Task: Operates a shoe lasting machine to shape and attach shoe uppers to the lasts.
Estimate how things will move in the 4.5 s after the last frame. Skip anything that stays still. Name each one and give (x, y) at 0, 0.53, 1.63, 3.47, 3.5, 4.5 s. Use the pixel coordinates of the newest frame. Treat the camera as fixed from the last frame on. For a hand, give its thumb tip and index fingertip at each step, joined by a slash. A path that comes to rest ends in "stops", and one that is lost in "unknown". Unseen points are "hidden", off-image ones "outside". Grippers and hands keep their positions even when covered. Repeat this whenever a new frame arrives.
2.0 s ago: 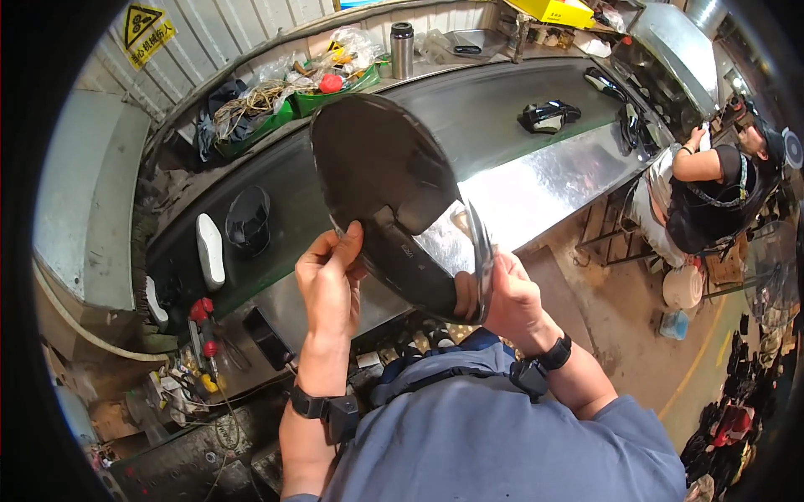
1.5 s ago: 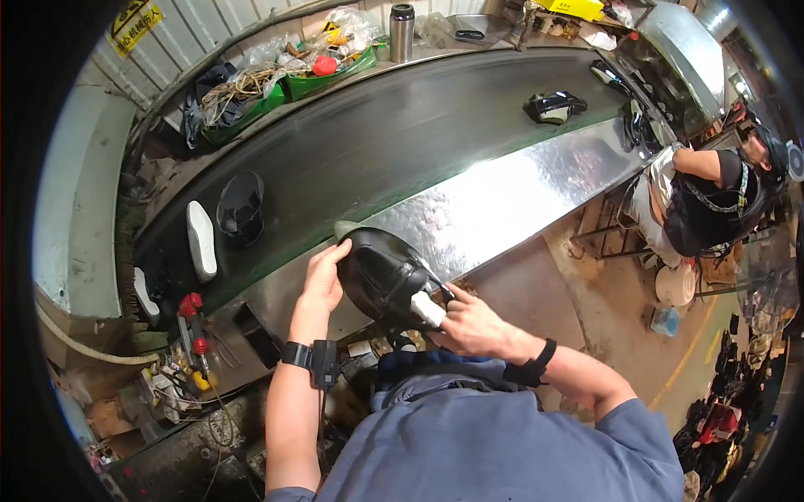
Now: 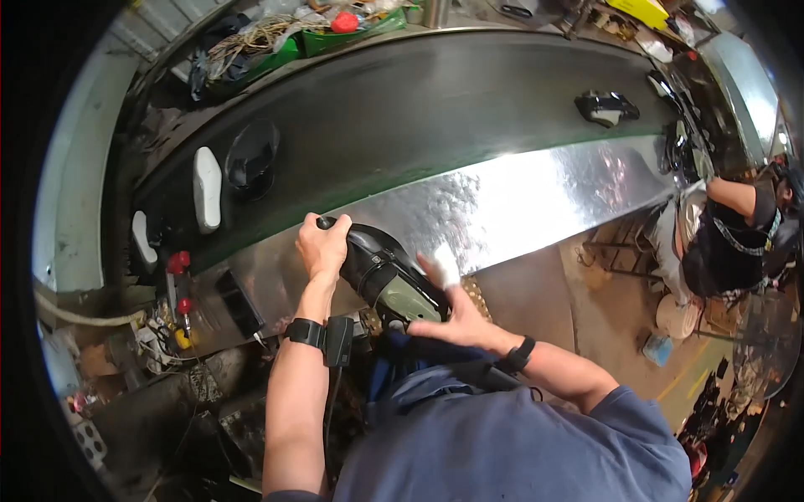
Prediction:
black patent loafer upper: (377, 264) (283, 371) outside outside stops
pale green shoe last: (404, 299) (342, 389) outside outside stops
black loafer on green last: hidden hidden outside hidden hidden (377, 470)
left hand: (348, 217)/(334, 223) (223, 333)/(219, 335) outside outside outside (380, 493)/(379, 489)
right hand: (419, 313)/(432, 256) (291, 338)/(290, 308) outside outside outside (298, 381)/(302, 374)

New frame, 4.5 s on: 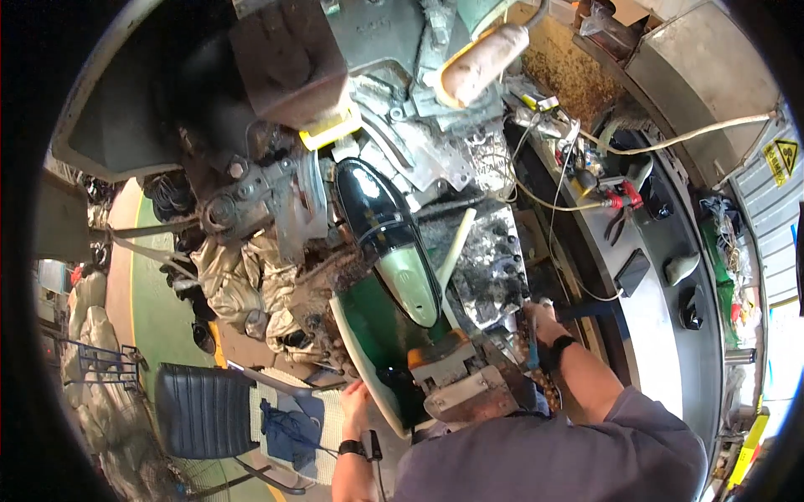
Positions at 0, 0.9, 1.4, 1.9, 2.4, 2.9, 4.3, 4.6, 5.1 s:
black patent loafer upper: (691, 307) (691, 307) (691, 307) (691, 307) (691, 307) (691, 307) (686, 422) (691, 417) (696, 383)
pale green shoe last: (681, 269) (681, 269) (681, 269) (681, 269) (681, 269) (698, 284) (679, 376) (680, 379) (716, 410)
black loafer on green last: (400, 383) (405, 401) (652, 444) (696, 421) (716, 460) stops
left hand: (361, 386)/(360, 382) (408, 401)/(393, 381) (363, 368)/(364, 318) (626, 359)/(628, 351) (656, 334)/(657, 320) (680, 327)/(686, 323) (644, 387)/(659, 399) (655, 404)/(665, 398) (726, 383)/(721, 393)
right hand: (524, 302)/(526, 304) (566, 299)/(561, 293) (549, 481)/(589, 442) (683, 414)/(680, 410) (653, 379)/(654, 375) (652, 406)/(654, 404) (677, 424)/(670, 422) (682, 422)/(680, 420) (709, 409)/(702, 415)

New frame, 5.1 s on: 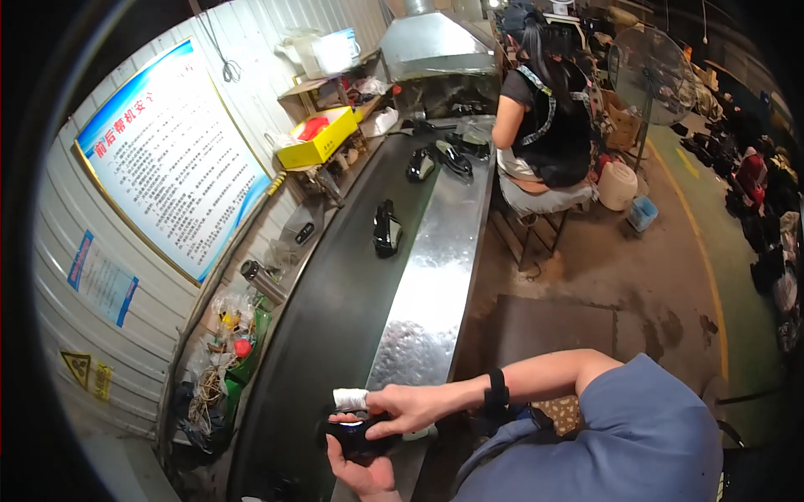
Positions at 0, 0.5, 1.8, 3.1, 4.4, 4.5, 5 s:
black patent loafer upper: (359, 435) (344, 472) (346, 390) (348, 422) (395, 442) (399, 437) (391, 458)
pale green shoe last: (420, 432) (420, 432) (420, 432) hidden (427, 438) (429, 436) (423, 451)
left hand: (323, 436)/(336, 418) (309, 477)/(317, 462) (292, 462)/(313, 452) (349, 453)/(328, 446) (353, 442)/(352, 446) (365, 432)/(358, 444) (355, 458)/(355, 468)
right hand: (373, 438)/(382, 416) (401, 480)/(377, 461) (373, 390)/(360, 387) (398, 387)/(393, 410) (442, 450)/(412, 425) (445, 448)/(414, 428) (439, 459)/(400, 437)

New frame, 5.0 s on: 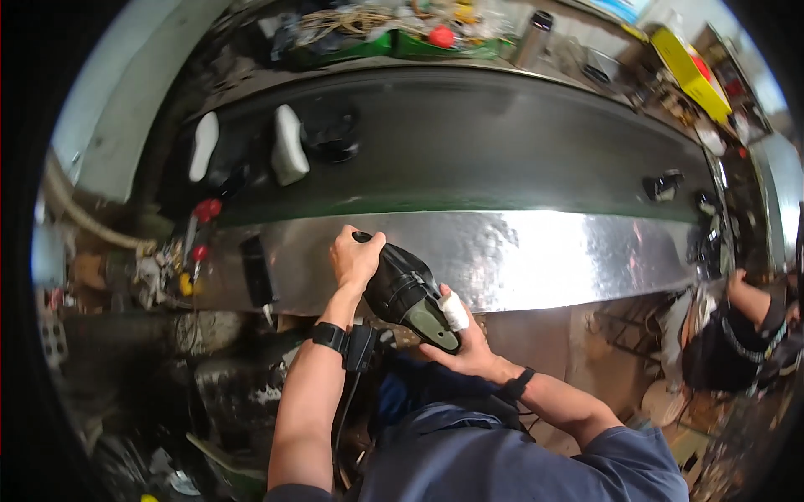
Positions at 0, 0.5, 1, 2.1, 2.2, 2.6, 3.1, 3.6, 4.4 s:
black patent loafer upper: (402, 284) (267, 429) outside (196, 487) stops
pale green shoe last: (430, 323) (317, 459) outside (223, 496) stops
left hand: (379, 235)/(363, 236) (212, 382)/(209, 383) outside (219, 497)/(218, 490) (217, 496)/(216, 490) (219, 495)/(213, 481) (219, 496)/(210, 482) outside outside
right hand: (427, 346)/(443, 293) (274, 401)/(272, 384) (209, 498)/(208, 493) (191, 475)/(193, 468) (191, 474)/(194, 468) (192, 475)/(192, 469) (190, 475)/(193, 473) (208, 479)/(210, 472) (196, 467)/(202, 459)

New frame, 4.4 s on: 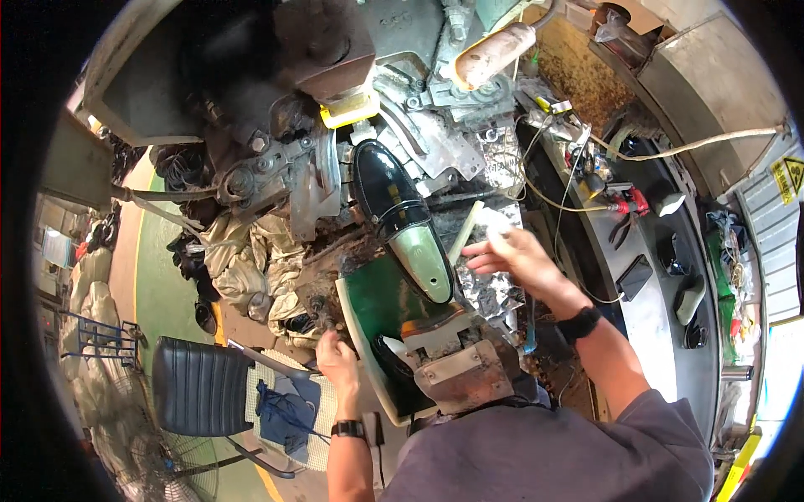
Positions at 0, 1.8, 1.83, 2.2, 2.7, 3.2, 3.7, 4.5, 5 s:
black patent loafer upper: (393, 361) (672, 435) (674, 441) (705, 468) stops
pale green shoe last: (394, 348) (676, 430) (677, 435) (712, 458) stops
black patent loafer upper: (695, 335) (695, 335) (695, 335) (695, 335) (720, 367) (672, 423) (679, 439) (704, 410) (698, 403)
pale green shoe last: (690, 300) (690, 300) (690, 300) (690, 300) (690, 300) (694, 311) (700, 355) (717, 382) (729, 404)
left hand: (350, 339)/(342, 334) (577, 367)/(587, 343) (575, 372)/(585, 347) (582, 358)/(583, 343) (612, 340)/(617, 326) (677, 332)/(676, 311) (678, 341)/(697, 332) (710, 399)/(705, 406) (729, 399)/(724, 404)
right hand: (492, 230)/(480, 230) (667, 445)/(666, 439) (672, 451)/(672, 445) (686, 377)/(676, 381) (704, 366)/(692, 370) (641, 445)/(638, 443) (655, 441)/(656, 437) (697, 417)/(696, 411) (691, 434)/(702, 422)

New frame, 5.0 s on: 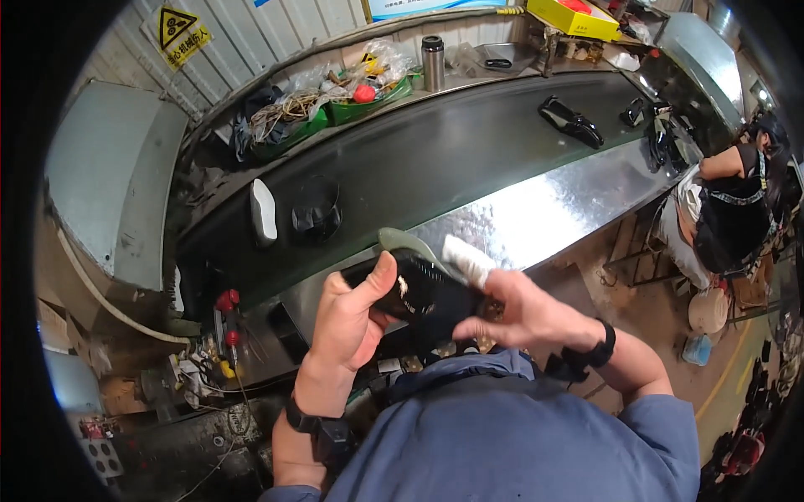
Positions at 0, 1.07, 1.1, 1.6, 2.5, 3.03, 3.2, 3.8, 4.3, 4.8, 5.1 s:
black patent loafer upper: (415, 291) (385, 232) (382, 237) (404, 225) (420, 263) (432, 283) (427, 283) (326, 437) outside outside outside
pale green shoe last: (404, 243) hidden hidden hidden (445, 293) (462, 311) (459, 312) (383, 447) outside outside outside
left hand: (387, 264)/(404, 261) (364, 252)/(361, 245) (376, 253)/(364, 242) (401, 258)/(389, 238) (385, 235)/(380, 240) (416, 257)/(393, 261) (405, 259)/(390, 268) (274, 406)/(274, 412) outside outside outside
right hand: (460, 337)/(452, 275) (497, 252)/(465, 240) (493, 255)/(462, 244) (502, 246)/(476, 245) (440, 323)/(458, 272) (468, 337)/(462, 292) (465, 338)/(459, 291) (336, 401)/(328, 386) outside outside outside

